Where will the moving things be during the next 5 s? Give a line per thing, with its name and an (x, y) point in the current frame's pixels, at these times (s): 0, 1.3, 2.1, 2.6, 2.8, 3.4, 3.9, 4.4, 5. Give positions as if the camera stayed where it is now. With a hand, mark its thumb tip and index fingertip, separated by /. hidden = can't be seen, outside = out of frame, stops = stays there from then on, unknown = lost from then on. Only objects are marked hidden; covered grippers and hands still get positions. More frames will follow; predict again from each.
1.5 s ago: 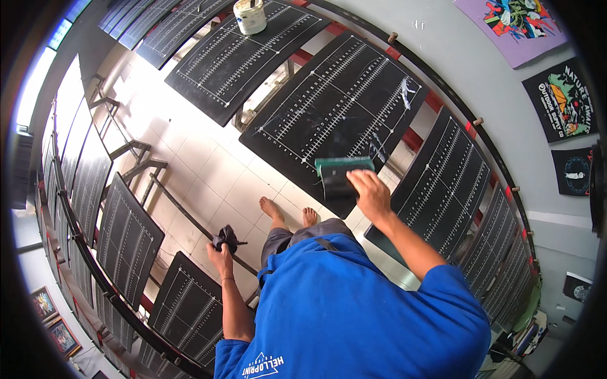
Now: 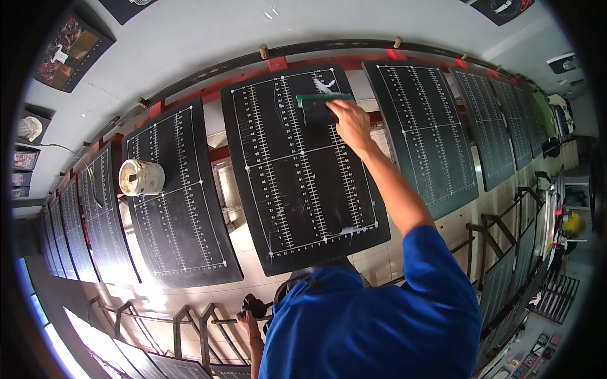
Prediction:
black squeegee with green blade: (322, 107) (339, 147) (322, 217) (334, 195) (287, 191) (187, 216) (182, 233) (307, 195) (294, 251)
dark crumpled rag: (253, 306) (234, 295) (206, 278) (203, 289) (205, 291) (215, 306) (211, 293) (207, 303) (198, 288)
left hand: (247, 309)/(244, 312) (229, 298)/(226, 299) (199, 280)/(199, 280) (197, 289)/(196, 290) (198, 293)/(199, 293) (209, 308)/(209, 309) (205, 296)/(205, 297) (202, 303)/(201, 305) (192, 289)/(191, 290)
right hand: (342, 121)/(332, 105) (360, 157)/(350, 142) (331, 227)/(335, 219) (341, 212)/(340, 212) (296, 210)/(295, 210) (197, 221)/(201, 209) (199, 241)/(199, 237) (320, 212)/(329, 194) (308, 268)/(304, 254)

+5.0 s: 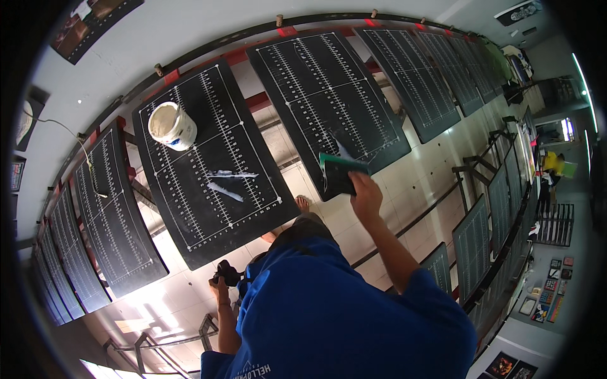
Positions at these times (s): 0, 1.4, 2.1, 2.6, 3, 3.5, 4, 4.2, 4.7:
black squeegee with green blade: (340, 173) (358, 128) (228, 171) (215, 198) (218, 146) (273, 129) (343, 163) (378, 140) (292, 95)
dark crumpled rag: (227, 273) (241, 274) (254, 286) (239, 297) (242, 293) (236, 289) (248, 276) (271, 270) (304, 261)
left hand: (221, 276)/(219, 278) (235, 276)/(233, 279) (250, 291)/(251, 294) (234, 301)/(235, 303) (236, 298)/(236, 299) (229, 292)/(229, 295) (241, 282)/(241, 285) (266, 276)/(266, 280) (302, 270)/(299, 274)
right hand: (357, 187)/(352, 172) (371, 136)/(370, 134) (243, 172)/(242, 171) (234, 207)/(238, 201) (238, 153)/(238, 145) (296, 133)/(288, 123) (368, 159)/(352, 154) (398, 135)/(385, 132) (315, 89)/(303, 88)

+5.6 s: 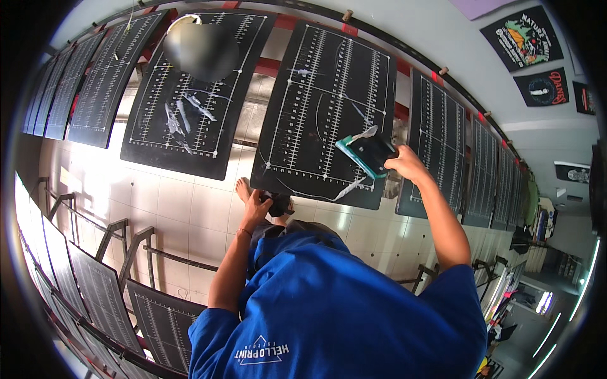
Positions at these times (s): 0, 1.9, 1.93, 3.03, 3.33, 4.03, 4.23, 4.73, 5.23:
black squeegee with green blade: (368, 153) (344, 167) (348, 156) (336, 53) (367, 78) (348, 187) (321, 169) (318, 140) (173, 105)
dark crumpled rag: (277, 202) (194, 205) (193, 209) (207, 258) (198, 257) (163, 190) (168, 188) (163, 193) (161, 213)
left hand: (267, 201)/(264, 187) (188, 194)/(186, 191) (187, 198)/(185, 196) (199, 261)/(195, 264) (192, 258)/(189, 260) (160, 184)/(158, 183) (165, 178)/(164, 175) (156, 189)/(156, 189) (154, 210)/(154, 211)
right hand: (388, 165)/(386, 160) (354, 186)/(355, 167) (357, 177)/(358, 158) (354, 53)/(347, 49) (386, 87)/(380, 77) (351, 210)/(358, 199) (317, 195)/(326, 190) (319, 156)/(321, 155) (180, 115)/(185, 119)

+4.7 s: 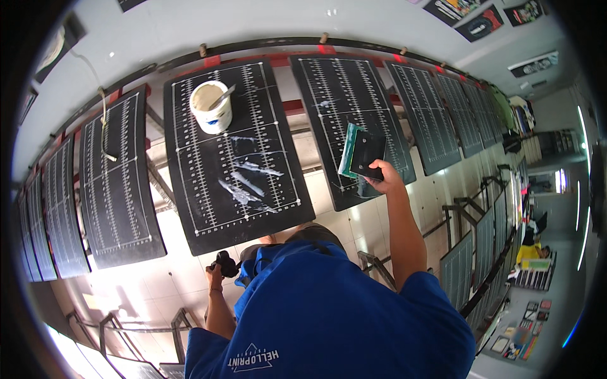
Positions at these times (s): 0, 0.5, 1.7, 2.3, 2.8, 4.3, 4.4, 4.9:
black squeegee with green blade: (362, 153) (228, 178) (201, 171) (338, 148) (373, 204) (337, 137) (308, 117) (244, 96)
dark crumpled rag: (226, 263) (234, 281) (233, 282) (235, 286) (247, 271) (281, 284) (280, 286) (267, 298)
left hand: (219, 263)/(215, 264) (227, 283)/(225, 284) (226, 286)/(225, 288) (228, 286)/(227, 288) (240, 272)/(237, 274) (276, 288)/(273, 291) (275, 292)/(273, 295) (264, 305)/(263, 307)
right hand: (371, 164)/(368, 162) (244, 184)/(248, 186) (213, 165)/(215, 156) (351, 162)/(355, 154) (390, 210)/(382, 199) (357, 136)/(353, 134) (328, 120)/(327, 118) (264, 94)/(264, 91)

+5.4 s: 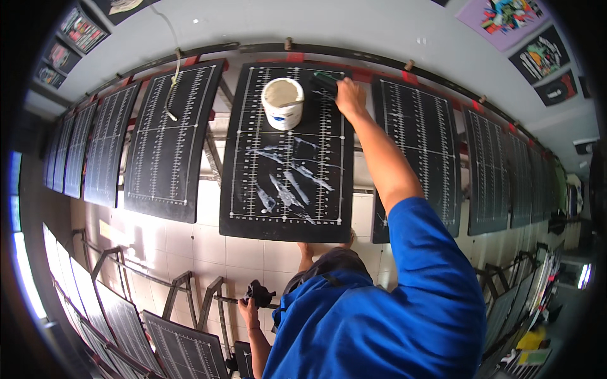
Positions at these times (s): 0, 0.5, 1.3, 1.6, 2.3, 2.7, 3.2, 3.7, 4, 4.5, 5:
black squeegee with green blade: (324, 84) (427, 99) (412, 196) (426, 96) (433, 104) (426, 136) (439, 102) (452, 193) (439, 224) (433, 200) (421, 172)
dark crumpled rag: (259, 294) (267, 281) (335, 300) (338, 307) (335, 307) (333, 313) (321, 307) (299, 272) (289, 264) (269, 267) (280, 271)
left hand: (251, 297)/(248, 299) (259, 284)/(253, 283) (330, 304)/(323, 304) (333, 312)/(326, 312) (331, 311)/(324, 312) (328, 317)/(320, 318) (316, 310)/(307, 311) (292, 273)/(285, 270) (284, 263)/(279, 261) (265, 266)/(259, 264) (274, 272)/(267, 270)
right hand: (342, 90)/(341, 88) (436, 111)/(439, 100) (426, 197)/(419, 192) (436, 105)/(434, 96) (445, 110)/(441, 101) (441, 145)/(436, 136) (450, 108)/(447, 99) (459, 207)/(461, 193) (434, 243)/(444, 230) (432, 219)/(440, 210) (427, 187)/(432, 178)

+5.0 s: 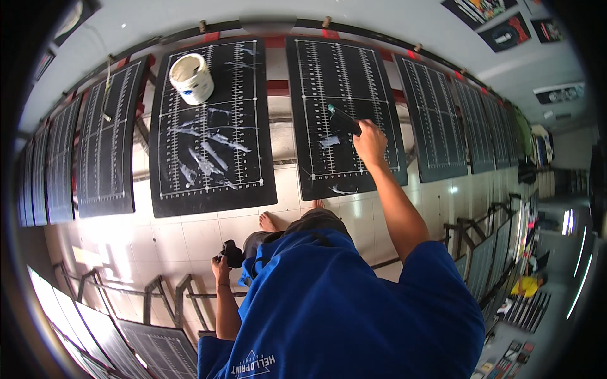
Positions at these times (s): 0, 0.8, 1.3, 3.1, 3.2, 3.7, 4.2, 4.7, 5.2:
black squeegee with green blade: (344, 121) (318, 186) (338, 180) (268, 180) (273, 182) (396, 132) (385, 121) (395, 173) (364, 172)
dark crumpled rag: (231, 254) (318, 252) (343, 208) (347, 218) (347, 218) (358, 205) (352, 206) (313, 214) (282, 212)
left hand: (225, 255)/(220, 255) (318, 260)/(310, 263) (342, 217)/(333, 216) (347, 225)/(341, 224) (344, 227)/(339, 225) (353, 212)/(348, 209) (345, 207)/(342, 202) (306, 215)/(305, 209) (276, 214)/(274, 206)
right hand: (355, 135)/(358, 125) (334, 176)/(328, 175) (347, 162)/(339, 171) (270, 172)/(263, 169) (286, 178)/(277, 176) (411, 138)/(408, 129) (398, 133)/(396, 120) (407, 188)/(405, 173) (371, 190)/(378, 186)

